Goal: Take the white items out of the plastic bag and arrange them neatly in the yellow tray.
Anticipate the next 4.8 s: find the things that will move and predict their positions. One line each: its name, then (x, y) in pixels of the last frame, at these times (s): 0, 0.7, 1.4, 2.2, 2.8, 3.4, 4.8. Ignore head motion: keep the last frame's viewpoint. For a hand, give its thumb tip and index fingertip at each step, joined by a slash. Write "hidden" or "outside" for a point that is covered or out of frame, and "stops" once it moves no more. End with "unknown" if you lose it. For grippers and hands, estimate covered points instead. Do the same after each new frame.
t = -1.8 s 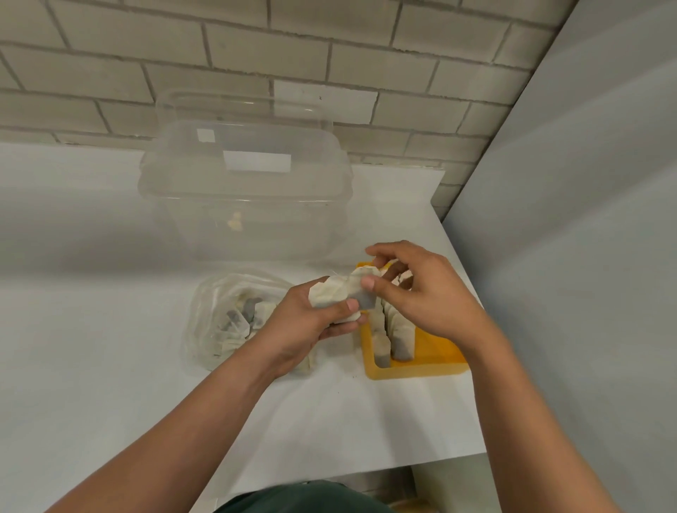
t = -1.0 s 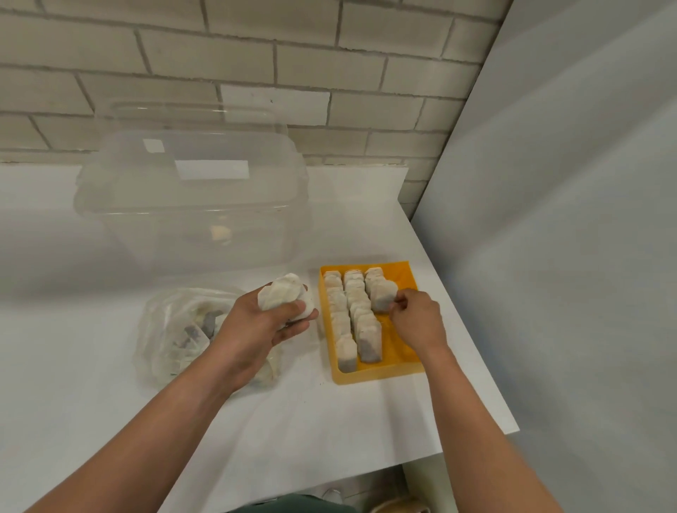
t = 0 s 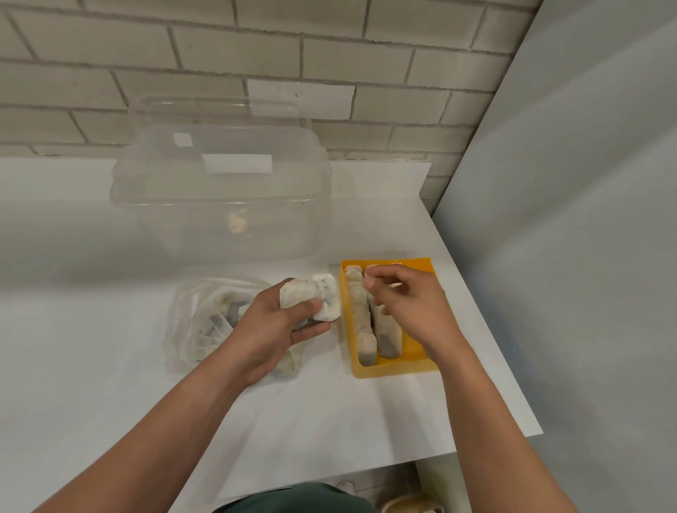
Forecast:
bunch of white sachets: (311, 295) (307, 289) (322, 290) (314, 289) (315, 292) (330, 297) (322, 297)
white sachet: hidden (340, 292) (354, 292) (405, 304) (403, 302) hidden hidden
white sachet: hidden hidden hidden hidden hidden (352, 294) (404, 311)
left hand: (320, 304)/(321, 295) (329, 297)/(330, 288) (347, 303)/(341, 289) (328, 299)/(330, 291) (330, 307)/(333, 295) (346, 307)/(349, 294) (336, 313)/(342, 296)
right hand: (368, 278)/(367, 272) (347, 284)/(348, 278) (356, 297)/(357, 285) (419, 305)/(414, 310) (410, 307)/(410, 311) (357, 288)/(355, 280) (417, 317)/(416, 313)

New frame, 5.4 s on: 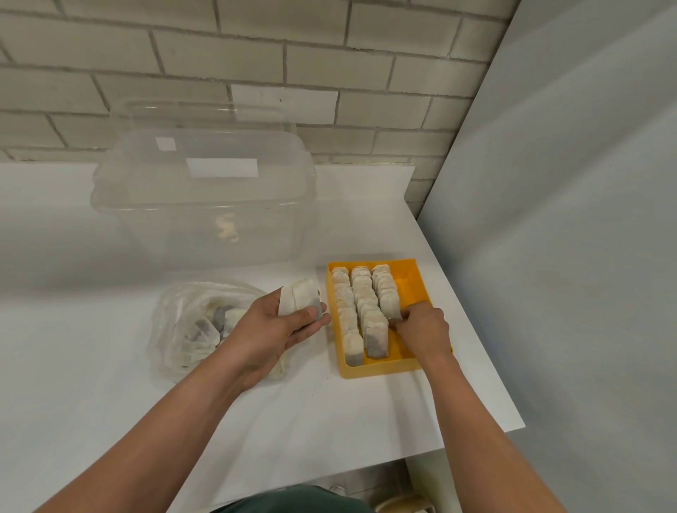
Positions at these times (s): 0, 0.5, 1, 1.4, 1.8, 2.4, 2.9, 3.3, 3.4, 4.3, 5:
bunch of white sachets: (300, 298) (314, 297) (315, 298) (325, 303) (325, 302) (329, 304) (352, 308) (377, 307) (392, 306) (395, 317) (397, 320)
white sachet: hidden (333, 296) (351, 296) (403, 283) (395, 314) (394, 311) hidden hidden hidden hidden hidden
left hand: (316, 310)/(320, 299) (335, 310)/(334, 293) (343, 310)/(344, 296) (329, 311)/(343, 298) (330, 307)/(337, 301) (339, 317)/(339, 305) (359, 320)/(345, 298) (365, 346)/(354, 310) (368, 356)/(346, 307) (362, 360)/(339, 307) (206, 324)/(207, 312)
right hand: (392, 315)/(404, 317) (342, 299)/(340, 290) (355, 309)/(357, 304) (404, 292)/(407, 292) (406, 318)/(403, 319) (401, 315)/(408, 315) (364, 309)/(362, 290) (385, 310)/(381, 306) (397, 305)/(395, 301) (390, 327)/(405, 325) (265, 321)/(258, 315)

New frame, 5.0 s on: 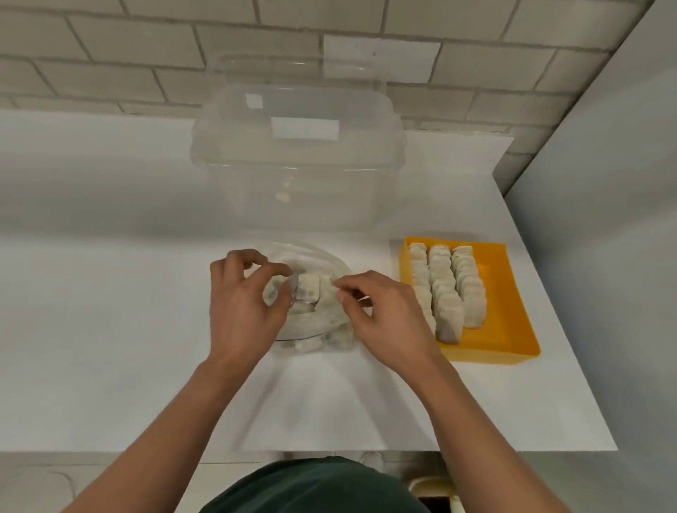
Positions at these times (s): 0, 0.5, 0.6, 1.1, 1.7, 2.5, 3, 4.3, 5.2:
clear plastic bag: (307, 298) (292, 292) (292, 290) (290, 307) (283, 309) (284, 306) (291, 306) stops
bunch of white sachets: hidden hidden hidden hidden (291, 335) (283, 329) (292, 281) (316, 278) (373, 290)
left hand: (284, 286)/(286, 274) (267, 310)/(266, 258) (266, 312)/(266, 256) (279, 347)/(273, 274) (273, 349)/(269, 272) (274, 346)/(275, 274) (262, 289)/(240, 248) (306, 244)/(331, 260) (383, 271)/(392, 273)
right hand: (343, 291)/(336, 284) (313, 311)/(326, 325) (323, 310)/(327, 317) (313, 336)/(293, 309) (293, 333)/(272, 329) (282, 336)/(278, 324) (295, 269)/(297, 254) (339, 277)/(332, 271) (506, 308)/(496, 309)

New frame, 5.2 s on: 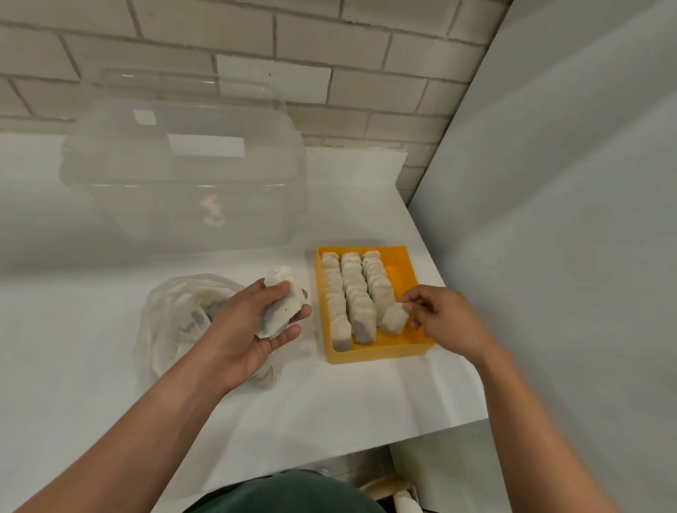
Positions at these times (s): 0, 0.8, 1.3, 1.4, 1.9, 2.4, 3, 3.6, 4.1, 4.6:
bunch of white sachets: (281, 303) (289, 299) (294, 303) (298, 301) (295, 309) (294, 307) (289, 300) (291, 299) (303, 305) (312, 312)
white sachet: hidden hidden hidden hidden (308, 294) (325, 297) (398, 327) (390, 323) (387, 323) hidden
left hand: (289, 283)/(300, 283) (296, 294)/(303, 284) (296, 302)/(306, 287) (302, 301)/(309, 285) (298, 288)/(309, 288) (298, 297)/(307, 295) (292, 294)/(302, 293) (294, 293)/(303, 289) (308, 304)/(315, 297) (331, 313)/(331, 302)
right hand: (408, 303)/(400, 305) (393, 325)/(402, 317) (385, 310)/(392, 310) (377, 291)/(378, 292) (312, 326)/(310, 310) (345, 298)/(338, 295) (411, 314)/(403, 316) (400, 309)/(400, 307) (388, 322)/(391, 313) (343, 285)/(338, 275)

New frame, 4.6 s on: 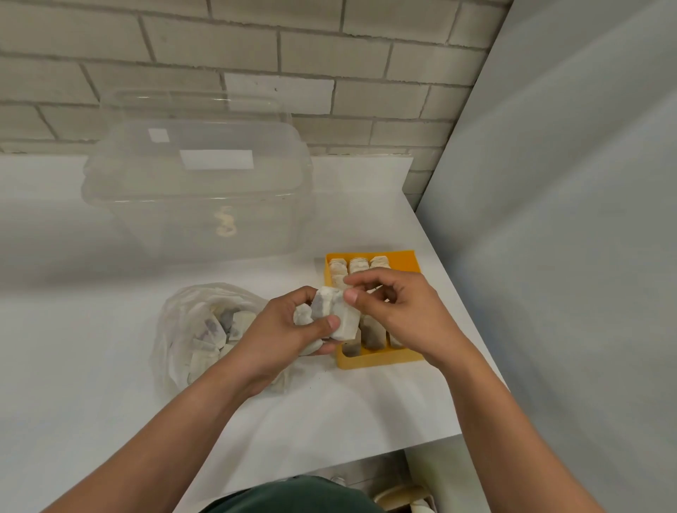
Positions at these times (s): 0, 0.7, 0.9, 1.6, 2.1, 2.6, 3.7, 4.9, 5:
white sachet: (345, 314) (399, 300) (406, 328) (401, 333) hidden hidden hidden hidden hidden
white sachet: hidden hidden hidden hidden (338, 296) (349, 301) (382, 338) stops
white sachet: hidden hidden hidden hidden hidden hidden (327, 300) (343, 303) (345, 306)
left hand: (339, 318)/(338, 307) (329, 313)/(332, 308) (330, 307)/(332, 306) (326, 316)/(330, 310) (343, 312)/(338, 300) (343, 315)/(339, 302) (320, 309)/(324, 303) (334, 315)/(336, 308) (334, 316)/(336, 311)
right hand: (349, 290)/(345, 280) (415, 290)/(409, 291) (413, 312)/(409, 313) (400, 318)/(401, 312) (345, 294)/(348, 281) (360, 287)/(364, 285) (383, 329)/(379, 324) (355, 288)/(350, 283) (354, 295)/(347, 286)

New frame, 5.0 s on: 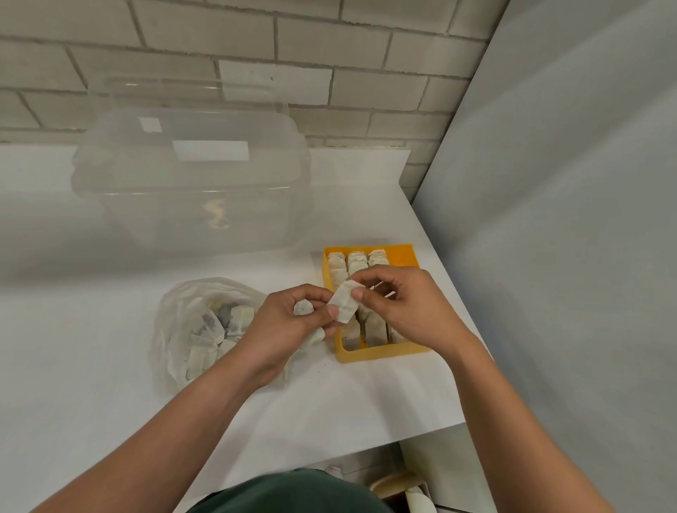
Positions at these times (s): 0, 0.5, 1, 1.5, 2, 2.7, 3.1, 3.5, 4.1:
bunch of white sachets: (310, 320) (316, 323) (311, 321) (317, 320) (334, 320) (368, 290) (417, 249) (403, 265) (402, 262)
white sachet: (346, 300) (397, 297) (399, 328) stops
left hand: (335, 311)/(337, 305) (318, 328)/(325, 295) (321, 311)/(324, 291) (319, 327)/(326, 283) (343, 322)/(348, 271) (367, 298)/(372, 287) (368, 341)/(345, 273) (365, 347)/(344, 275) (365, 330)/(346, 269)
right hand: (356, 290)/(348, 281) (413, 289)/(406, 285) (407, 327)/(401, 321) (382, 300)/(381, 296) (342, 301)/(339, 301) (383, 278)/(376, 277) (431, 238)/(425, 237) (409, 248)/(400, 252) (408, 250)/(411, 246)

